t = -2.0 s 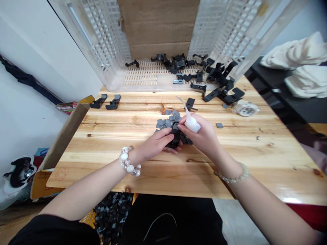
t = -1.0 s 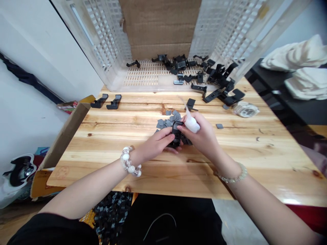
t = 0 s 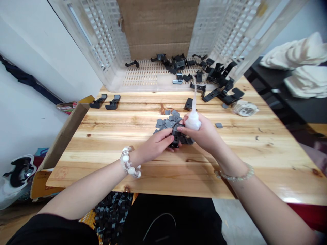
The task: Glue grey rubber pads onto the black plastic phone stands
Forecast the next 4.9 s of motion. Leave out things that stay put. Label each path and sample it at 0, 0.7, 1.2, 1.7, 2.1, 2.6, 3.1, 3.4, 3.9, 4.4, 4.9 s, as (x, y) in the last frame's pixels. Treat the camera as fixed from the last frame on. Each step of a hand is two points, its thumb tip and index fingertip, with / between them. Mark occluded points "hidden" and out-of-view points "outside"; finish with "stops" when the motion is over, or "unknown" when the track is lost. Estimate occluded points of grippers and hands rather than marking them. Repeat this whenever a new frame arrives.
white glue bottle: (193, 120) (197, 116) (201, 113) (201, 111) (197, 111) (190, 117) (211, 108) (199, 112) (196, 117) (194, 119) (196, 122)
black plastic phone stand: (176, 135) (172, 131) (130, 113) (130, 112) (133, 100) (129, 102) stops
black plastic phone stand: (189, 104) (189, 104) (189, 104) (189, 104) (189, 104) (191, 101) (186, 103) (160, 97) (163, 129) (165, 130) (160, 128)
left hand: (177, 136)/(181, 141) (174, 130)/(178, 134) (127, 103)/(123, 103) (131, 107)/(128, 106) (135, 106)/(128, 102) (195, 103)/(190, 98) (189, 106)/(189, 104) (167, 103)/(170, 101) (171, 130)/(177, 128) (178, 135)/(177, 135) (177, 134)/(176, 135)
right hand: (177, 129)/(183, 122) (180, 122)/(187, 120) (184, 119)/(192, 118) (189, 114)/(192, 115) (186, 116)/(187, 116) (182, 120)/(183, 119) (196, 110)/(198, 109) (187, 121)/(193, 118) (191, 126)/(193, 123) (178, 130)/(185, 123) (178, 132)/(186, 123)

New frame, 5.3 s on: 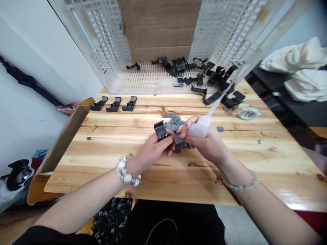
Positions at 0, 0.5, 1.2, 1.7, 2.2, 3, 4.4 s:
white glue bottle: (200, 127) (199, 125) (197, 128) (199, 128) (197, 124) (190, 129) (236, 106)
black plastic phone stand: (161, 131) (163, 133) (162, 135) (162, 132) (173, 137) (172, 137) (170, 140)
grey rubber pad: (178, 139) (178, 138) (180, 140) (178, 141) (176, 138) (171, 133) (168, 132)
left hand: (177, 136)/(177, 138) (179, 140)/(177, 140) (179, 141)/(177, 140) (180, 140)/(178, 141) (183, 148)/(185, 137) (178, 137)/(180, 134) (173, 135)/(176, 138)
right hand: (182, 138)/(189, 129) (181, 137)/(188, 127) (182, 140)/(186, 131) (181, 139)/(186, 131) (178, 137)/(187, 126) (174, 138)/(182, 132) (234, 100)/(235, 111)

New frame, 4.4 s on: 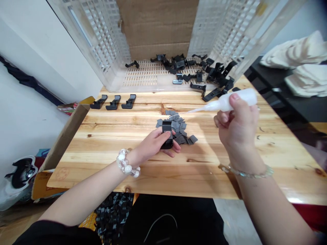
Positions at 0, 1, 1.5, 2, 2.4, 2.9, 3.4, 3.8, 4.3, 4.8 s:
white glue bottle: (232, 101) (226, 105) (226, 106) (219, 110) (219, 111) (207, 112) (189, 127) (196, 124) stops
grey rubber pad: (167, 128) (166, 128) (167, 129) (166, 129) (165, 129) (169, 126) (171, 127) (174, 128) stops
left hand: (172, 131)/(175, 134) (171, 132)/(175, 135) (171, 132)/(175, 135) (169, 132)/(175, 134) (169, 131)/(174, 134) (175, 130)/(176, 132) (177, 131)/(178, 137) (176, 137)/(180, 139) stops
right hand: (230, 94)/(232, 105) (216, 103)/(227, 108) (215, 104)/(225, 109) (207, 110)/(218, 110) (206, 112)/(219, 113) (196, 120)/(206, 108) (175, 134)/(179, 131) (179, 127)/(182, 127) stops

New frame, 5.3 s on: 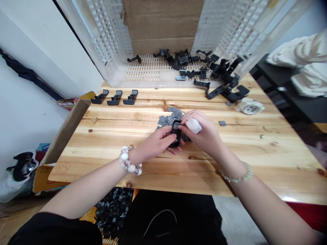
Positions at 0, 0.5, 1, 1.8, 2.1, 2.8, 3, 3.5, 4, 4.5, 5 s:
white glue bottle: (193, 125) (196, 119) (195, 120) (193, 121) (203, 114) (202, 113) (201, 113) (206, 106) (202, 109) (202, 113) (200, 114)
black plastic phone stand: (175, 133) (177, 133) (177, 134) (172, 139) (169, 138) (162, 132) (152, 120) (151, 104) (151, 91) stops
grey rubber pad: (176, 126) (178, 127) (178, 128) (175, 128) (171, 128) (164, 121) (153, 112) hidden hidden hidden hidden
left hand: (177, 135)/(183, 137) (179, 137)/(184, 136) (178, 137)/(183, 138) (176, 130)/(175, 128) (174, 128)/(176, 127) (168, 122)/(168, 122) (154, 111)/(158, 109) (158, 88)/(157, 80) (178, 89)/(177, 81) (144, 66)/(140, 61) (148, 54)/(144, 53)
right hand: (181, 126)/(184, 127) (179, 128)/(186, 122) (180, 128)/(186, 122) (176, 133)/(183, 127) (184, 121)/(191, 120) (183, 122)/(190, 121) (184, 120)/(190, 121) (193, 114)/(196, 114) (191, 114)/(192, 113) (194, 111)/(194, 116) (193, 110)/(194, 115)

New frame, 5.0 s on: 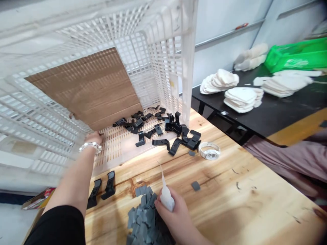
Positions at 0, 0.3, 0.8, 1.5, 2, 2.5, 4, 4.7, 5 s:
white glue bottle: (167, 198) (168, 199) (167, 197) (167, 196) (166, 196) (166, 197) (168, 194) (168, 203) (174, 197)
black plastic phone stand: (98, 134) (117, 118) hidden hidden hidden hidden hidden hidden hidden
pile of black plastic phone stands: (161, 128) (161, 128) (161, 128) (164, 129) (164, 133) hidden (167, 141) (167, 151) (167, 152)
left hand: (107, 131)/(104, 130) (123, 118)/(121, 118) (132, 121)/(131, 121) (135, 125)/(137, 121) (140, 135)/(141, 130) unknown
right hand: (157, 200)/(161, 204) (156, 202)/(161, 205) (156, 201)/(161, 204) (158, 201)/(162, 203) (158, 201)/(162, 203) (158, 201)/(161, 202) (160, 198)/(163, 198) (159, 205)/(163, 206) (162, 197)/(166, 199)

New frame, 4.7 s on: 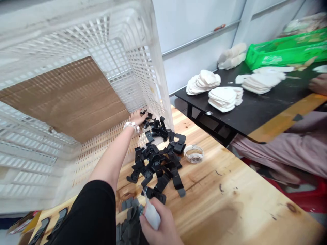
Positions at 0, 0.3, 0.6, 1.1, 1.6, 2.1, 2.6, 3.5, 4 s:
white glue bottle: (152, 215) (159, 208) (159, 204) (155, 204) (159, 198) (164, 186) (152, 206) (145, 227) outside
pile of black plastic phone stands: (156, 157) (156, 157) (158, 154) (162, 161) (166, 162) (161, 166) stops
left hand: (148, 113)/(144, 109) (151, 114)/(150, 113) (153, 119)/(154, 122) (156, 142)/(157, 135) (140, 161)/(141, 150) (105, 243)/(116, 225) outside/(129, 239) outside outside
right hand: (143, 219)/(147, 219) (147, 209)/(151, 210) (146, 207)/(150, 210) (145, 208)/(149, 209) (147, 205)/(152, 202) (152, 199)/(158, 191) (153, 218)/(153, 213) (144, 238)/(143, 232) outside

